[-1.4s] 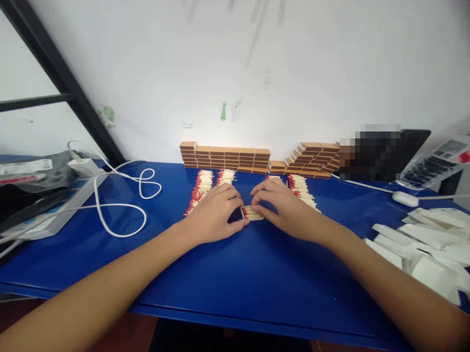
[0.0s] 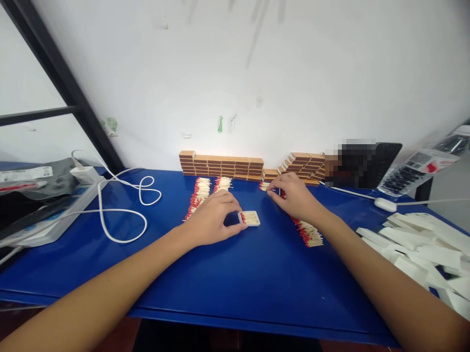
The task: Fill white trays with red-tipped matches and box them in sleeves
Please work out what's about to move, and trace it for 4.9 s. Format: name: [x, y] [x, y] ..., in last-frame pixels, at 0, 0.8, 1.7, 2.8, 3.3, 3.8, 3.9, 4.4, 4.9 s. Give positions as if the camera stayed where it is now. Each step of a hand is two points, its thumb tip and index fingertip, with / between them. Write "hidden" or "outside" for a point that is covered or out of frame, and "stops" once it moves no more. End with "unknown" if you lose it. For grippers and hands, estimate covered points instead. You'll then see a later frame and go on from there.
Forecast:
white tray filled with matches: [249, 219] [249, 219] [249, 219] [249, 219] [249, 219] [249, 219] [240, 213] [243, 210] [245, 208]
orange matchbox sleeve: hidden hidden hidden hidden hidden [261, 219] [262, 218] [262, 212] [262, 207]
left hand: [246, 223]/[244, 216] [243, 226]/[241, 217] [243, 224]/[237, 218] [243, 225]/[238, 217] [242, 224]/[237, 216] [240, 220]/[234, 214] [239, 219]/[235, 213] [240, 217]/[238, 208] [239, 215]/[241, 202]
right hand: [269, 191]/[268, 194] [336, 173]/[347, 180] [270, 173]/[270, 171] [271, 167]/[270, 169] [274, 164]/[273, 166] [271, 218]/[262, 211] [270, 224]/[260, 205] [263, 220]/[261, 209] [264, 214]/[262, 202]

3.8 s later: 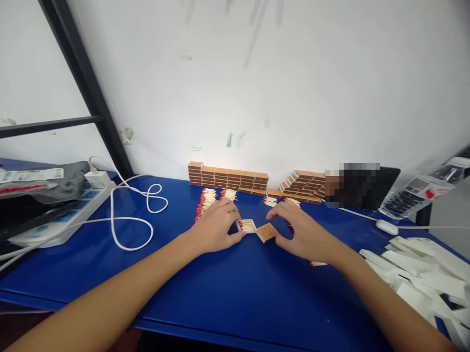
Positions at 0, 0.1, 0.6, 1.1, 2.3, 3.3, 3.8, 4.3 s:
orange matchbox sleeve: [267, 233] [267, 232] [267, 226] [268, 221] [259, 227] [242, 182] [210, 165] [209, 164]
left hand: [245, 232]/[240, 226] [245, 231]/[241, 225] [245, 230]/[244, 220] [245, 227]/[247, 215] [256, 242]/[253, 218] [198, 172]/[195, 165] [201, 181]/[196, 169] [201, 182]/[189, 166]
right hand: [276, 232]/[267, 225] [275, 239]/[265, 219] [268, 234]/[266, 223] [269, 228]/[267, 216] [264, 231]/[260, 219] [243, 191]/[244, 181] [212, 170]/[215, 168] [219, 167]/[219, 169]

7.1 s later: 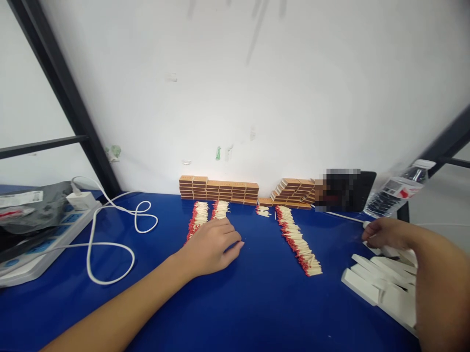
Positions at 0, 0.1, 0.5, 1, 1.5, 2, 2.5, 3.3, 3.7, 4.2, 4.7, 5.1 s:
white matchbox tray: hidden hidden hidden [239, 249] [240, 256] [246, 259] [248, 258] [249, 255] [245, 241] [247, 241] [250, 246] [250, 246]
empty white matchbox tray: hidden hidden [322, 210] [261, 236] [242, 225] stops
red-tipped match: hidden hidden hidden hidden hidden hidden [263, 217] [262, 216] [252, 228] hidden hidden hidden
left hand: [243, 241]/[237, 247] [243, 242]/[236, 247] [242, 241]/[242, 237] [247, 265]/[243, 248] [248, 273]/[249, 250] [251, 277]/[250, 253] [243, 270]/[241, 257] [243, 267]/[239, 253] [242, 255]/[236, 242] [241, 252]/[237, 242] [244, 259]/[240, 247] [243, 257]/[240, 246]
right hand: [372, 239]/[367, 238] [371, 238]/[366, 236] [311, 213]/[305, 213] [251, 237]/[247, 240] [251, 233]/[240, 237] [253, 219]/[248, 219] [267, 215]/[269, 220] [267, 215]/[269, 220] [257, 224]/[260, 230] [255, 229]/[257, 235] [266, 214]/[264, 216] [266, 216]/[267, 220]

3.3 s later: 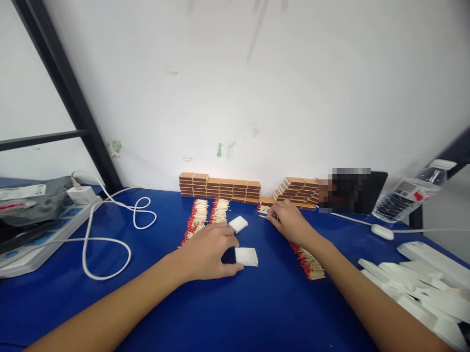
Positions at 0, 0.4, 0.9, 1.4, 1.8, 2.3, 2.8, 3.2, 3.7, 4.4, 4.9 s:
white matchbox tray: [246, 256] [243, 241] [245, 242] [248, 248] stops
red-tipped match: [264, 216] [252, 228] hidden hidden hidden hidden hidden hidden hidden hidden hidden
red-tipped match: hidden hidden hidden [263, 215] [263, 216] [244, 240] hidden hidden hidden hidden hidden
left hand: [241, 268]/[238, 252] [241, 255]/[235, 241] [240, 252]/[236, 241] [243, 259]/[239, 247] [241, 257]/[239, 246] [239, 247]/[235, 237] [241, 253]/[237, 244] [242, 256]/[238, 247] [242, 252]/[238, 240] [241, 252]/[236, 240] [242, 256]/[237, 245]
right hand: [268, 214]/[271, 219] [258, 224]/[260, 230] [255, 228]/[257, 235] [267, 214]/[265, 216] [267, 215]/[268, 220] [249, 235]/[252, 243] [269, 215]/[269, 215] [270, 211]/[270, 213] [268, 213]/[271, 219] [259, 219]/[259, 223] [269, 212]/[267, 213]

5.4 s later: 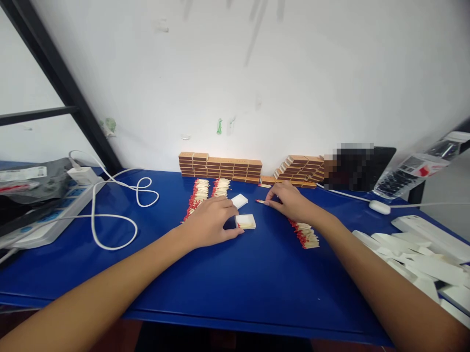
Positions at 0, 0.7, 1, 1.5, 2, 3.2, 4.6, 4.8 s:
pinch of red-tipped matches: [261, 202] [261, 203] [262, 205] [249, 214] hidden hidden hidden hidden
right hand: [266, 201]/[267, 204] [264, 203]/[265, 207] [262, 203]/[262, 205] [251, 212]/[254, 217] [255, 204]/[257, 208] [248, 213]/[252, 218] [267, 191]/[266, 191] [269, 191]/[268, 195]

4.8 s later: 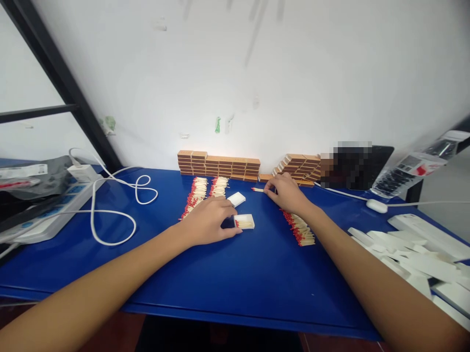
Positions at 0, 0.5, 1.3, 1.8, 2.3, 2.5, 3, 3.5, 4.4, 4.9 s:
small bunch of red-tipped matches: [258, 190] [259, 202] [256, 207] [255, 207] [243, 218] hidden hidden hidden hidden hidden
red-tipped match: hidden hidden hidden hidden hidden hidden [253, 208] [244, 216] hidden hidden
right hand: [267, 189]/[267, 193] [268, 199]/[269, 203] [261, 210]/[262, 213] [262, 213]/[264, 216] [247, 218]/[247, 222] [249, 212]/[251, 217] [256, 206]/[260, 210] [249, 212]/[253, 217] [249, 206]/[250, 211] [262, 224]/[267, 226]

